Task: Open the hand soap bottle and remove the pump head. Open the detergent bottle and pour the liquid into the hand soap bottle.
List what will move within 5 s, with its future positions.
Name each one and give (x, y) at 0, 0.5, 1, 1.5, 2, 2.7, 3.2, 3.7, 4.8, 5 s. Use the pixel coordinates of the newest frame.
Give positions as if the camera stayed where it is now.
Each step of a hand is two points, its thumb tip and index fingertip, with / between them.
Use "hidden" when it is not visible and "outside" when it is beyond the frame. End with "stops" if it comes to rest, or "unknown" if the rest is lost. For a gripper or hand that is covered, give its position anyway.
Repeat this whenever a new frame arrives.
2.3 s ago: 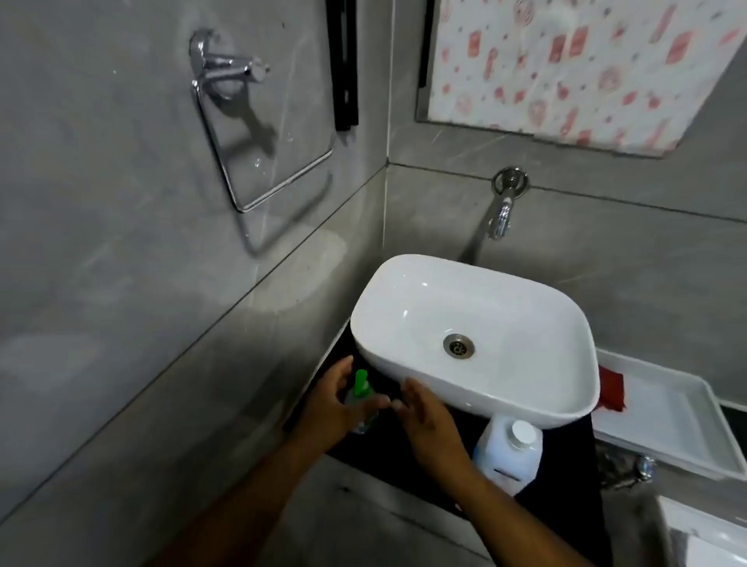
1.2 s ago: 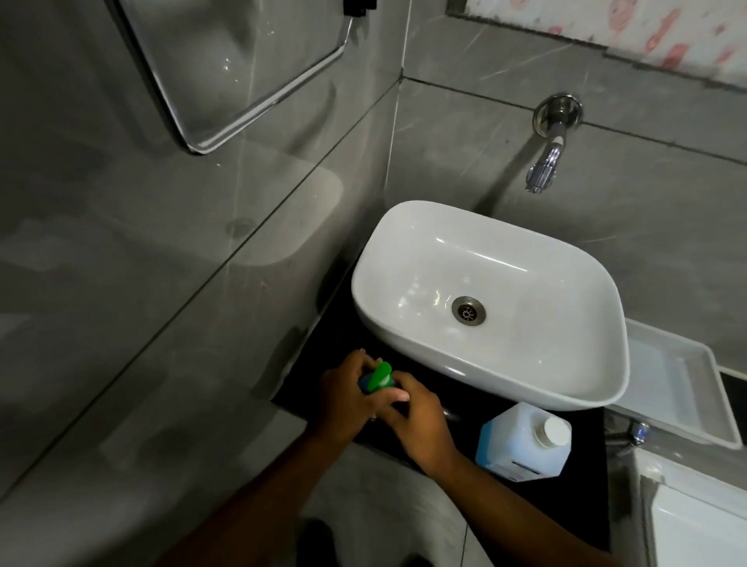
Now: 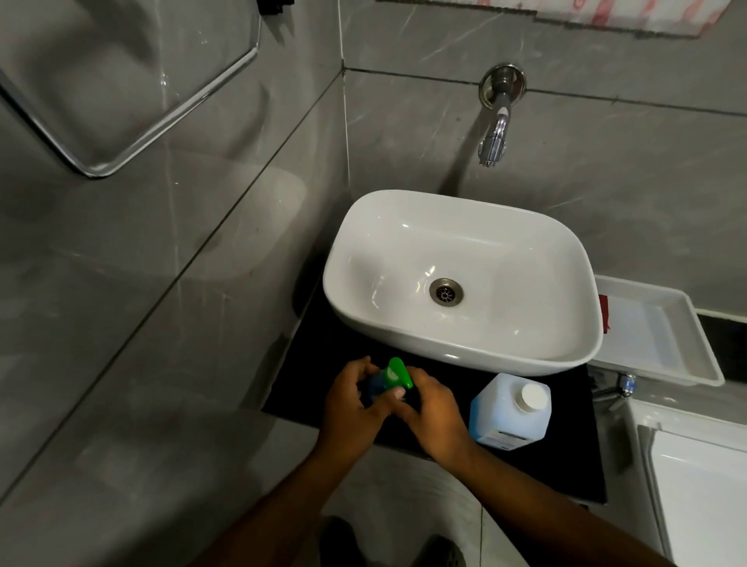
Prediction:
clear hand soap bottle with blue liquid: (388, 390) (389, 389) (392, 385) (392, 389) (391, 389) (392, 390) (397, 392) (414, 399) stops
green pump head with tube: (396, 374) (394, 370) (383, 356) (358, 336) (373, 338) (368, 338) (310, 309) (318, 361) (318, 368) (318, 368)
left hand: (398, 390)/(382, 363) (398, 387)/(399, 357) (394, 369)/(388, 355) (372, 343)/(372, 335) (383, 348)/(379, 330) (379, 348)/(374, 333) (318, 307)/(320, 313) (328, 356)/(327, 363) (344, 390)/(338, 395) (436, 411)/(437, 419)
right hand: (387, 398)/(392, 371) (388, 400)/(395, 369) (383, 402)/(394, 372) (382, 402)/(397, 367) (382, 403)/(395, 368) (382, 404)/(392, 369) (391, 408)/(402, 371) (406, 415)/(417, 383) (460, 473)/(472, 460) (508, 483)/(529, 465)

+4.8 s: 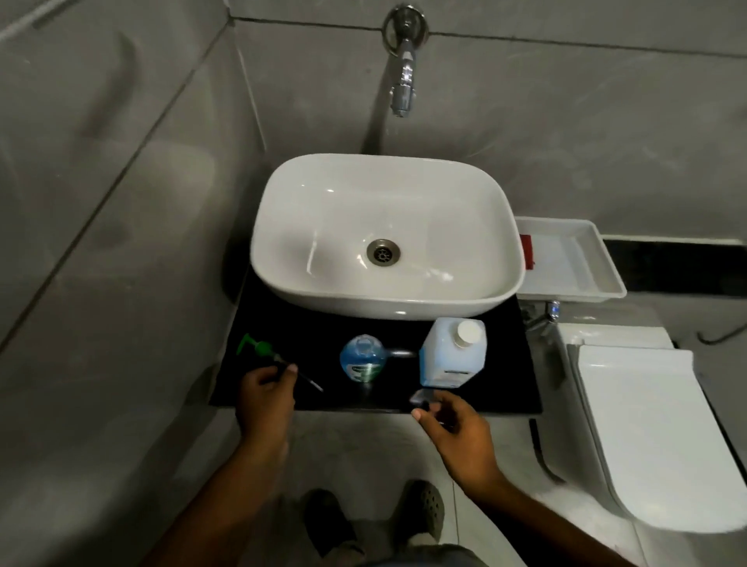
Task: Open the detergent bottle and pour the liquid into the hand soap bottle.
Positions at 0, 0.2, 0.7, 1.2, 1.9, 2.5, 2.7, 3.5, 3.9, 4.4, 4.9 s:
square white detergent bottle: (452, 353) (452, 353) (462, 355) (463, 351) (484, 356) (521, 363) (538, 364) (524, 349) (439, 349) (414, 342) (412, 338)
small white screw cap: (468, 333) (468, 333) (471, 332) (486, 333) (498, 340) (474, 336) (461, 352) (465, 364) stops
left hand: (291, 364)/(286, 370) (382, 364)/(383, 372) (472, 344)/(474, 315) (488, 341)/(465, 323) (499, 357)/(500, 314) (491, 340)/(478, 328) (469, 360)/(465, 334) (434, 402)/(424, 377) (371, 378)/(331, 338) (374, 367)/(356, 331) (374, 367)/(357, 331)
right hand: (415, 416)/(424, 403) (458, 415)/(475, 395) (453, 377)/(471, 323) (455, 375)/(474, 324) (476, 379)/(495, 327) (513, 385)/(535, 337) (528, 387)/(553, 340) (515, 376)/(535, 326) (428, 375)/(434, 314) (423, 376)/(412, 306) (423, 366)/(408, 296)

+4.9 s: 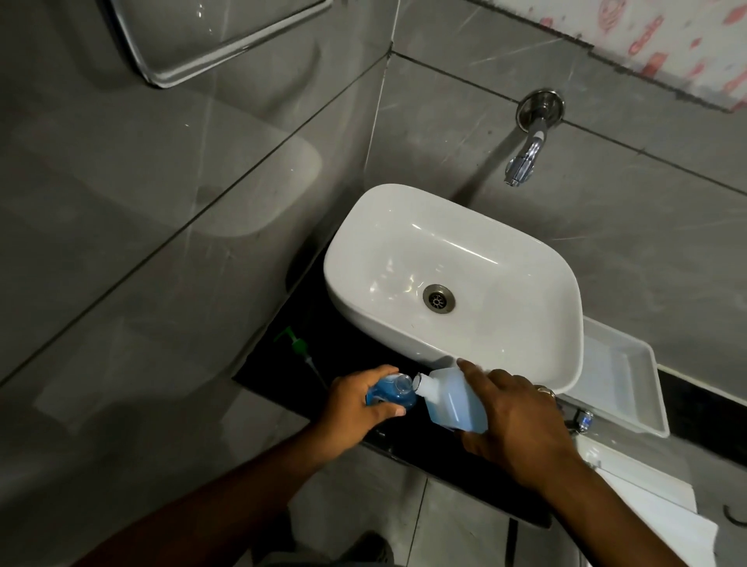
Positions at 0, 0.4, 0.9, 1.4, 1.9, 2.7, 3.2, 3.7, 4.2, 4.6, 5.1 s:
right hand: (456, 432)/(463, 357) (455, 427)/(459, 350) (458, 429)/(456, 348) (457, 428)/(455, 344) (459, 428)/(453, 342) (457, 423)/(454, 341) (459, 421)/(453, 340) (458, 418)/(453, 341) stops

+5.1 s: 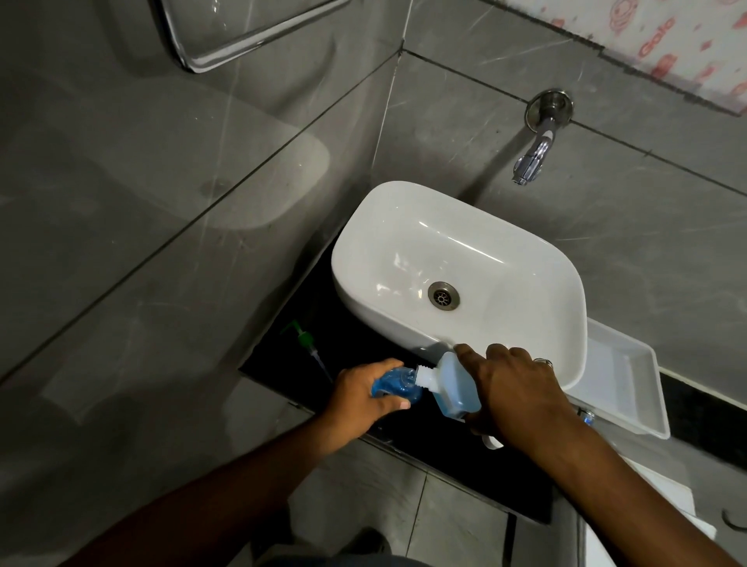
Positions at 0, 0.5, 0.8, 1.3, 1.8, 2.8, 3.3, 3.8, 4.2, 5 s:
square white detergent bottle: (453, 386) (452, 387) (452, 386) (452, 386) (452, 386) (452, 389) (486, 427) (552, 444) (561, 434) (533, 442)
right hand: (461, 407)/(456, 332) (460, 408)/(456, 333) (460, 407)/(457, 333) (463, 409)/(456, 332) (465, 411)/(457, 334) (466, 416)/(459, 338) (474, 446)/(495, 386) (537, 468)/(572, 426) (545, 458)/(586, 420) (517, 464)/(557, 422)

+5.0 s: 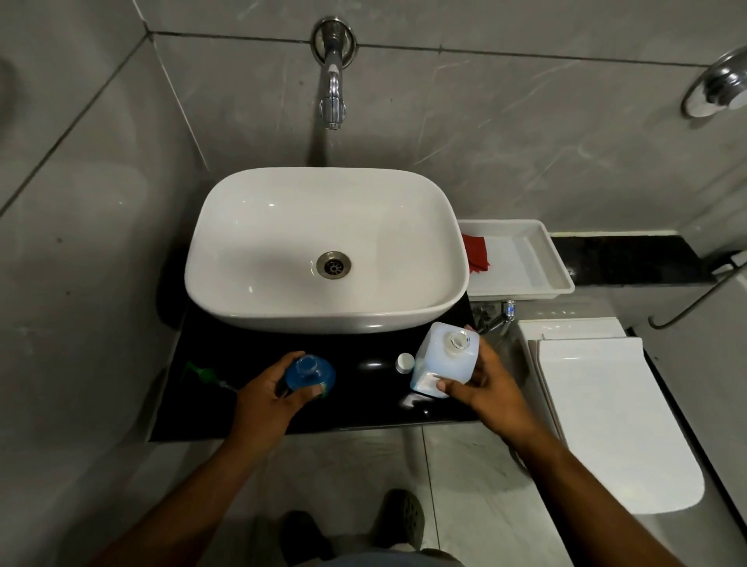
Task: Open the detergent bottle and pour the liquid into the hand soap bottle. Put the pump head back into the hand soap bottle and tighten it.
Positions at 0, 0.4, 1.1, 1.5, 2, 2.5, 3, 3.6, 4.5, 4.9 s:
green pump head with tube: (207, 375) (207, 375) (206, 374) (210, 354) (258, 299) (304, 350) (309, 356) (306, 356) (305, 358) (312, 359)
left hand: (319, 390)/(308, 354) (320, 398)/(290, 347) (223, 364)/(197, 380) (224, 353)/(218, 358) (276, 309)/(255, 289) (311, 369)/(300, 340) (308, 380)/(301, 343) (309, 373)/(306, 352) (327, 379)/(312, 340) (326, 373)/(302, 337)
right hand: (437, 387)/(460, 332) (415, 445)/(441, 398) (304, 398)/(315, 351) (308, 395)/(310, 354) (306, 394)/(306, 357) stops

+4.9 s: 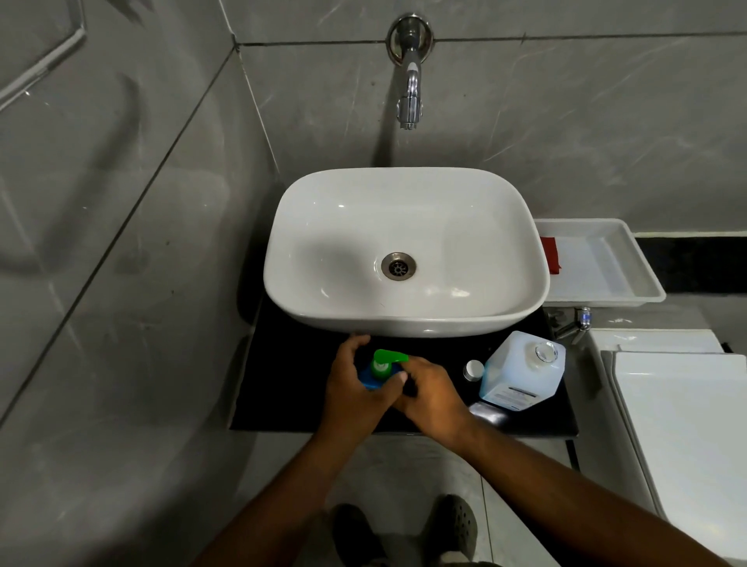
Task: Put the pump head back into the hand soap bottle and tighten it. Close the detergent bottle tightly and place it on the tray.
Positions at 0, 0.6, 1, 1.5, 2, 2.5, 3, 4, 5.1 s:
clear hand soap bottle with blue liquid: (381, 379) (382, 377) (381, 376) (379, 377) (379, 380) (376, 384) (377, 384) (253, 384) (242, 389)
green pump head with tube: (385, 362) (383, 365) (379, 363) (377, 359) (375, 358) (373, 368) (373, 369) (243, 369) (217, 375)
left hand: (400, 378)/(375, 340) (389, 379)/(383, 343) (398, 372)/(384, 359) (391, 372)/(388, 346) (389, 375)/(390, 354) (392, 378)/(390, 367) (390, 379)/(388, 358) (252, 421)/(241, 379) (417, 415)/(421, 395)
right hand: (381, 392)/(377, 357) (381, 393)/(381, 353) (379, 392)/(379, 360) (377, 392)/(378, 359) (390, 358)/(365, 333) (383, 377)/(360, 369) (385, 375)/(355, 364) (266, 396)/(252, 367) (470, 428)/(478, 417)

